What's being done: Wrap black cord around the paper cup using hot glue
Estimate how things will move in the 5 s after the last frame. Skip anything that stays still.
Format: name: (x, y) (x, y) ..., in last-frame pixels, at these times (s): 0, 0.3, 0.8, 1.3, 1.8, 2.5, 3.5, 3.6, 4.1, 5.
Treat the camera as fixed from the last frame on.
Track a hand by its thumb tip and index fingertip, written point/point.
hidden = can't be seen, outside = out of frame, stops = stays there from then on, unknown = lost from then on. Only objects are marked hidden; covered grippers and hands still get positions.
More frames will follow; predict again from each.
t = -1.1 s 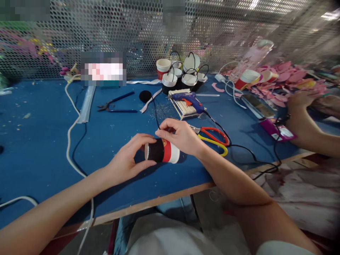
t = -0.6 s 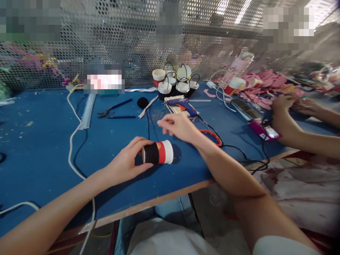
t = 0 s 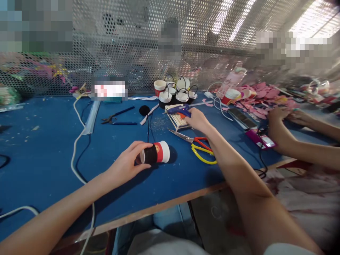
red and white paper cup wrapped in black cord: (156, 153) (155, 151) (152, 146) (154, 147) (154, 147) (153, 147) (153, 148) (153, 148) (157, 151) (153, 147)
blue hot glue gun: (182, 110) (184, 107) (179, 131) (179, 135) (180, 136) (183, 141) (185, 144) (185, 144) (183, 138) (186, 145)
left hand: (149, 164)/(153, 147) (149, 160)/(152, 145) (146, 156)/(148, 142) (146, 156)/(150, 144) (146, 155)/(150, 144) (150, 158)/(148, 141) (150, 156)/(146, 142) (150, 156)/(146, 142) (148, 162)/(152, 148) (149, 155)/(145, 142)
right hand: (186, 117)/(187, 113) (183, 118)/(184, 115) (173, 141)/(179, 144) (175, 145)/(188, 153) (176, 146)/(189, 153) (178, 151)/(190, 156) (181, 152)/(181, 151) (181, 152)/(181, 151) (179, 148)/(193, 155) (181, 153)/(182, 153)

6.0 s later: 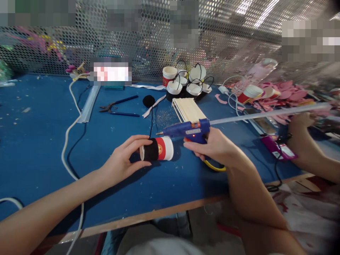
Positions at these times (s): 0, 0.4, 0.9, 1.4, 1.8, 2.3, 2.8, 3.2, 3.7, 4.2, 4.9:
red and white paper cup wrapped in black cord: (157, 149) (155, 146) (157, 152) (160, 156) (160, 164) (161, 161) (160, 158) (160, 156) (159, 156) (161, 158) (162, 163)
blue hot glue gun: (190, 130) (195, 100) (195, 109) stops
black cord: (151, 125) (151, 125) (151, 125) (163, 133) (166, 133) (161, 130) (159, 131) (157, 131) (156, 132) (155, 131) (147, 118)
left hand: (149, 162)/(152, 144) (148, 158)/(148, 138) (149, 163)/(152, 145) (151, 169)/(151, 144) (154, 172)/(153, 152) (152, 173)/(157, 150) (151, 171)/(157, 150) (151, 165)/(155, 144) (150, 167)/(154, 146) (152, 168)/(155, 148) (152, 175)/(160, 152)
right hand: (184, 143)/(190, 144) (194, 106)/(199, 112) (161, 121)/(163, 131) (158, 131)/(161, 136) (161, 127)/(167, 134) (156, 132)/(162, 139) (154, 136)/(162, 143) (153, 136)/(160, 143) (153, 136)/(161, 143) (154, 138)/(161, 143) (172, 117)/(171, 126)

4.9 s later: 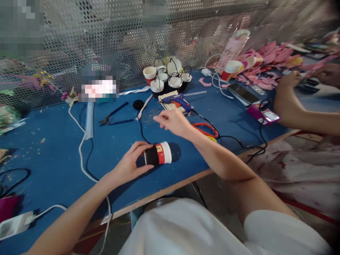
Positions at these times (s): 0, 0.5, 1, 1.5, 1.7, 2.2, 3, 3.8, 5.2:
red and white paper cup wrapped in black cord: (158, 154) (153, 145) (146, 135) (146, 130) stops
blue hot glue gun: (178, 101) (176, 99) (171, 103) (168, 121) (168, 122) (166, 125) stops
left hand: (152, 165)/(154, 146) (146, 155)/(147, 139) (143, 145)/(143, 132) (142, 141)/(143, 129) (141, 141)/(140, 128) (141, 142)/(140, 129) (142, 143)/(143, 132) (142, 142)/(141, 129) (142, 141)/(139, 129)
right hand: (156, 117)/(159, 123) (181, 106)/(181, 102) (169, 114)/(172, 115) (164, 129)/(166, 131) (163, 130)/(163, 129) (162, 134)/(166, 135) (163, 132)/(169, 135) (163, 135)/(169, 136) (164, 136)/(169, 138)

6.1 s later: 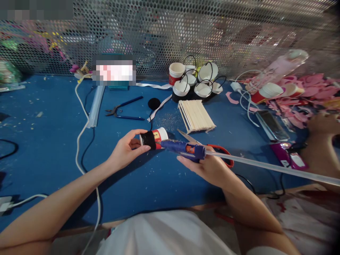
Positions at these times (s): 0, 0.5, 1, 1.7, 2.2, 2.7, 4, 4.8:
red and white paper cup wrapped in black cord: (154, 140) (155, 141) (158, 145) (154, 140) (159, 146) (165, 160) (164, 167) (168, 169)
blue hot glue gun: (186, 149) (188, 146) (186, 143) (203, 115) (199, 112) (203, 115) stops
black cord: (151, 124) (151, 124) (151, 124) (151, 124) (151, 124) (151, 124) (179, 132) (168, 138)
left hand: (150, 148)/(147, 133) (150, 152)/(150, 135) (152, 157)/(154, 141) (149, 150)/(146, 134) (152, 157)/(153, 139) (153, 169)/(163, 162) (156, 169)/(159, 154) (155, 179)/(164, 160)
right hand: (180, 158)/(183, 159) (180, 155)/(184, 158) (180, 151)/(183, 155) (199, 123)/(200, 122) (203, 117)/(208, 117) (162, 142)/(162, 155) (179, 127)/(183, 137) (164, 140)/(170, 148)

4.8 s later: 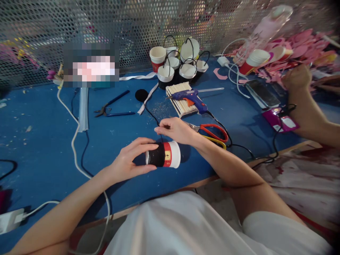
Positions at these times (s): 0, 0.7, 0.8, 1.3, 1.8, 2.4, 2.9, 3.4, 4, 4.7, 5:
red and white paper cup wrapped in black cord: (163, 154) (164, 154) (165, 154) (164, 152) (152, 134) (154, 142) (155, 144) (158, 148) (152, 140) (150, 137) (150, 135)
blue hot glue gun: (190, 98) (190, 98) (190, 98) (190, 98) (190, 98) (190, 98) (190, 98) (190, 98) (189, 96) (186, 98) (178, 118)
black cord: (159, 126) (156, 127) (156, 127) (155, 126) (145, 115) stops
left hand: (153, 166)/(157, 147) (154, 167)/(160, 154) (154, 166)/(160, 154) (153, 164)/(161, 155) (145, 147)/(145, 134) (151, 154)/(148, 134) (153, 156)/(148, 135) (154, 160)/(151, 136) (148, 147)/(147, 132) (145, 146)/(147, 132) (145, 145)/(146, 131)
right hand: (154, 129)/(163, 135) (155, 137)/(165, 140) (155, 137)/(165, 140) (155, 137)/(163, 140) (160, 133)/(154, 120) (160, 136)/(150, 130) (161, 127)/(149, 130) (162, 126)/(144, 129) (196, 101)/(195, 97) (182, 111)/(185, 110) (172, 127)/(174, 128)

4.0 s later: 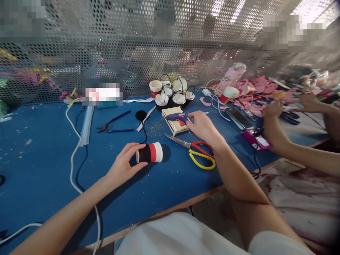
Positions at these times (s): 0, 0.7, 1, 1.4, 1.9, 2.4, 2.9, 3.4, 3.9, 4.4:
red and white paper cup wrapped in black cord: (149, 154) (148, 151) (147, 149) (147, 148) (147, 148) (146, 148) (147, 148) (145, 146) stops
blue hot glue gun: (181, 118) (178, 119) (172, 135) (171, 142) (173, 144) (174, 145) (174, 146) (174, 148) (173, 150) (174, 150)
left hand: (145, 161)/(145, 146) (143, 160)/(145, 146) (142, 159)/(144, 145) (141, 158)/(144, 145) (142, 158)/(144, 146) (142, 158)/(144, 145) (143, 158)/(144, 144) (143, 156)/(141, 141) (141, 152)/(137, 140) (142, 153)/(138, 141)
right hand: (187, 122)/(185, 119) (175, 129)/(178, 129) (167, 143)/(169, 144) (167, 147)/(169, 148) (168, 149)/(169, 149) (169, 151)/(170, 150) (170, 151)/(170, 150) (170, 154)/(171, 153) (171, 157)/(171, 157) (172, 157)/(172, 156)

